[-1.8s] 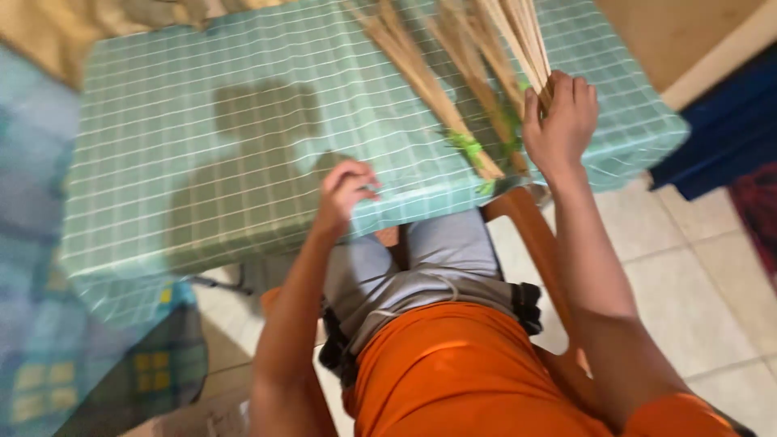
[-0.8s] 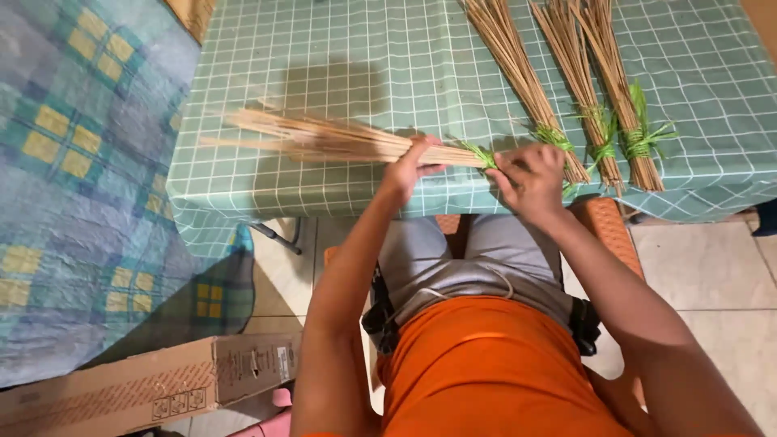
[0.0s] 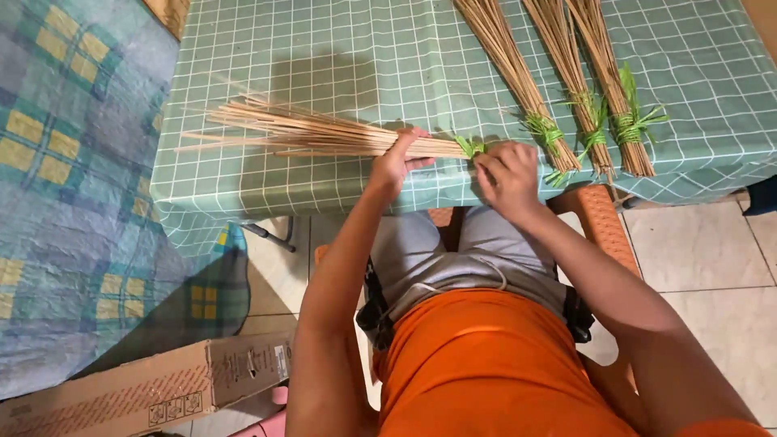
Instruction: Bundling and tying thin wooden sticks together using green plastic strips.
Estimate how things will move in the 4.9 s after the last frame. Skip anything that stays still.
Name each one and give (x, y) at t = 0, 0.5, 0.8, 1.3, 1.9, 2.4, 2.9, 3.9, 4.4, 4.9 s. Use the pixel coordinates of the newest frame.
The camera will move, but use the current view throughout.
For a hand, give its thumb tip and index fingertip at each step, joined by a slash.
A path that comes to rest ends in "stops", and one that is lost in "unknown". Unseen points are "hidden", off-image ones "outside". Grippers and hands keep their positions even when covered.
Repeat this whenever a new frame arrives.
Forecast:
bundle of thin wooden sticks: (350, 137) (348, 139) (348, 138) (350, 138) (348, 149) (353, 174) (338, 165) (347, 175) (348, 173) (348, 163)
left hand: (415, 131)/(421, 134) (415, 131)/(421, 134) (417, 131)/(422, 135) (415, 132)/(420, 137) (416, 131)/(417, 135) (448, 145)/(458, 149) (434, 136)/(452, 146) (445, 140)/(462, 151) (441, 140)/(462, 151) (430, 137)/(452, 148)
right hand: (478, 164)/(477, 161) (474, 159)/(481, 162) (480, 163)/(487, 166) (488, 163)/(490, 161) (482, 154)/(498, 154) (482, 165)/(480, 157) (479, 164)/(480, 157) (477, 167)/(490, 176) (474, 180)/(467, 176) (476, 198)/(469, 191)

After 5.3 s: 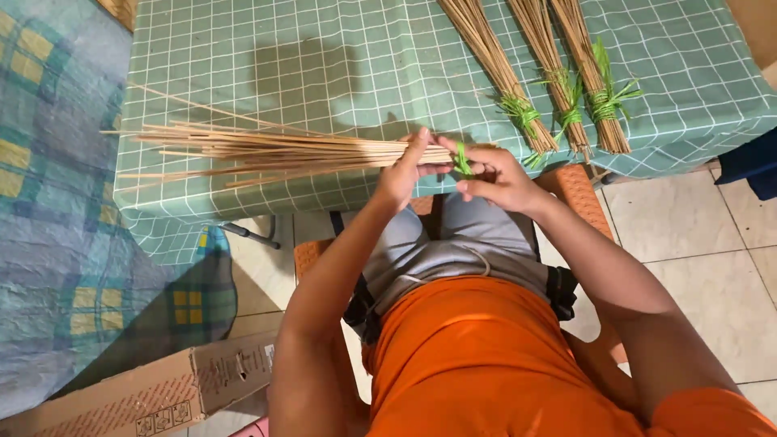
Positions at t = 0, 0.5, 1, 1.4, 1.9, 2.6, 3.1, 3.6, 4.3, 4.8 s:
bundle of thin wooden sticks: (318, 152) (305, 160) (323, 154) (331, 153) (326, 149) (319, 143) (316, 138) (309, 135) (323, 117) (335, 115)
green plastic strip: (461, 158) (430, 127) (452, 137) (464, 157) (467, 168) (473, 159) (474, 158) (472, 154) (707, 22) (635, 66)
left hand: (420, 131)/(436, 142) (389, 114)/(410, 120) (400, 121)/(426, 132) (417, 128)/(433, 125) (419, 131)/(421, 112) (424, 132)/(420, 109) (413, 127)/(415, 111) (406, 124)/(416, 111) (389, 121)/(403, 122) (392, 125)/(407, 138)
right hand: (454, 184)/(439, 151) (451, 181)/(439, 153) (481, 129)/(470, 125) (465, 157)/(461, 136) (468, 154)/(456, 155) (462, 166)/(457, 147) (456, 174)/(460, 144) (462, 163)/(459, 140) (687, 7)/outside (649, 34)/(669, 26)

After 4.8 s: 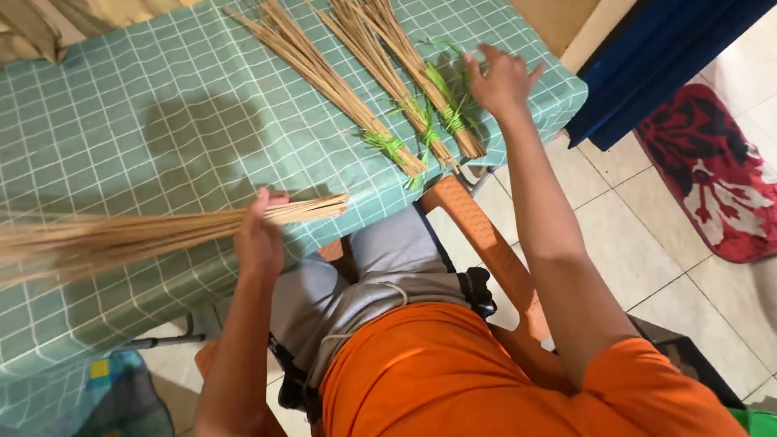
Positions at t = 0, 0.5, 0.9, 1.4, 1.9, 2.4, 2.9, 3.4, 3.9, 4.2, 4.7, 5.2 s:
bundle of thin wooden sticks: (158, 231) (98, 247) (147, 156) (222, 129) (244, 140) stops
bundle of thin wooden sticks: (328, 83) (328, 83) (328, 83) (328, 83) (327, 82) (327, 80) (266, 103) (178, 236) (172, 240) (154, 265) (160, 276) (166, 272)
green plastic strip: (384, 143) (384, 143) (384, 143) (384, 143) (380, 135) (377, 131) (351, 158) (331, 187) (328, 187) (321, 189) (346, 186) (353, 183)
left hand: (267, 190)/(288, 198) (295, 187)/(309, 197) (277, 181)/(284, 170) (265, 184)/(270, 172) (270, 185)/(274, 177) (276, 187)/(280, 183) (281, 187)/(284, 179) (284, 187)/(289, 176) (279, 187)/(273, 182) (283, 187)/(281, 188) (303, 190)/(300, 191) (307, 189)/(304, 187)
right hand: (466, 54)/(481, 42) (314, 236)/(317, 210) (317, 183)/(332, 183) (345, 173)/(319, 139) (381, 142)/(398, 124) (385, 141)/(402, 127) (350, 161)/(363, 137) (336, 185)/(337, 166) (336, 187)/(340, 170) (342, 184)/(345, 186) (363, 181)/(368, 178) (367, 181)/(364, 177)

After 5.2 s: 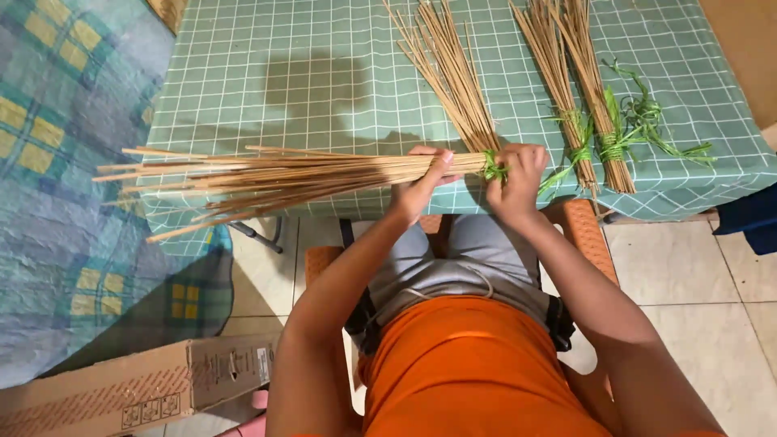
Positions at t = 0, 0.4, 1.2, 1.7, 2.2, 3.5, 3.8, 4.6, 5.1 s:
bundle of thin wooden sticks: (322, 175) (322, 174) (319, 173) (324, 170) (314, 163) (316, 151) (320, 150) (318, 143) (315, 143)
green plastic strip: (492, 166) (494, 167) (480, 161) (481, 158) (478, 157) (473, 166) (478, 177) (504, 159) (540, 138)
left hand: (451, 155)/(445, 154) (449, 155)/(446, 154) (439, 151)/(435, 148) (436, 151)/(435, 150) (421, 142)/(418, 145) (429, 146)/(424, 147) (438, 152)/(434, 152) (411, 144)/(406, 145) (401, 140)/(400, 142)
right hand: (498, 172)/(498, 167) (505, 172)/(500, 172) (484, 172)/(486, 167) (489, 167)/(492, 170) (504, 163)/(496, 170) (470, 185)/(479, 149) (469, 190)/(472, 159) (494, 172)/(498, 156) (563, 127)/(556, 133)

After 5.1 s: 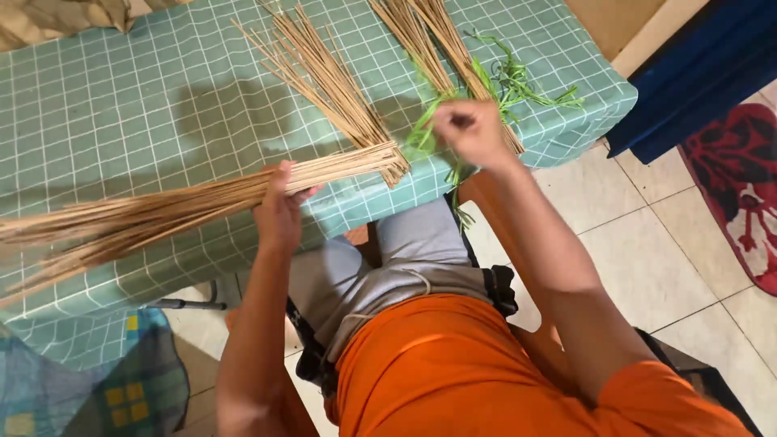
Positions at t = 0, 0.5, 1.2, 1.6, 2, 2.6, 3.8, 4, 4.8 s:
bundle of thin wooden sticks: (188, 202) (186, 205) (191, 208) (193, 210) (180, 197) (335, 46) hidden hidden hidden
bundle of thin wooden sticks: (426, 63) (426, 63) (426, 63) (426, 63) (426, 63) (426, 63) (430, 59) (419, 54) (241, 204)
green plastic strip: (425, 127) outside (497, 35) (498, 42) (498, 42) (498, 42) hidden hidden hidden
green plastic strip: (465, 130) (465, 130) (465, 130) (465, 130) (465, 130) (465, 130) (452, 154) (450, 109) (356, 176)
left hand: (288, 167)/(290, 168) (301, 173)/(303, 173) (312, 174)/(312, 173) (316, 178)/(317, 176) (319, 171)/(319, 176) (282, 169)/(299, 153) (296, 173)/(290, 157) (293, 173)/(288, 159) (312, 164)/(315, 162)
right hand: (442, 111)/(436, 119) outside (473, 74)/(476, 86) (468, 73)/(465, 16) (336, 209)/(332, 177) (368, 122)/(384, 102) (454, 124)/(474, 115) (446, 117)/(463, 114) (365, 174)/(374, 154)

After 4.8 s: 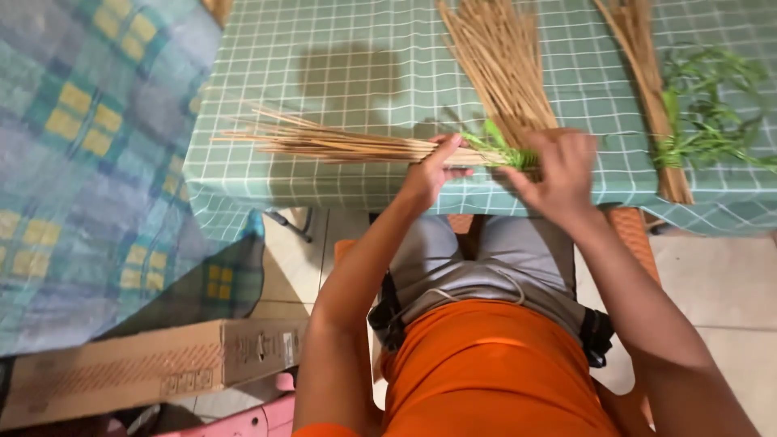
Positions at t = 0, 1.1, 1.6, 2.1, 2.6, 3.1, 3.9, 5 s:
bundle of thin wooden sticks: (388, 148) (389, 164) (382, 159) (376, 151) (371, 153) (364, 158) (373, 149) (369, 141)
green plastic strip: (516, 157) (532, 163) (531, 156) (528, 146) (531, 148) (511, 137) (523, 142) (533, 157)
left hand: (460, 136)/(461, 136) (480, 135)/(482, 141) (470, 135)/(471, 140) (451, 130)/(453, 136) (467, 131)/(470, 138) (442, 124)/(443, 130) (449, 129)/(451, 131) (447, 133)/(444, 137)
right hand: (516, 160)/(533, 144) (541, 155)/(541, 157) (544, 154)/(543, 154) (538, 169)/(540, 144) (558, 150)/(557, 148) (538, 172)/(530, 171) (528, 131)/(521, 121) (517, 167)/(514, 149)

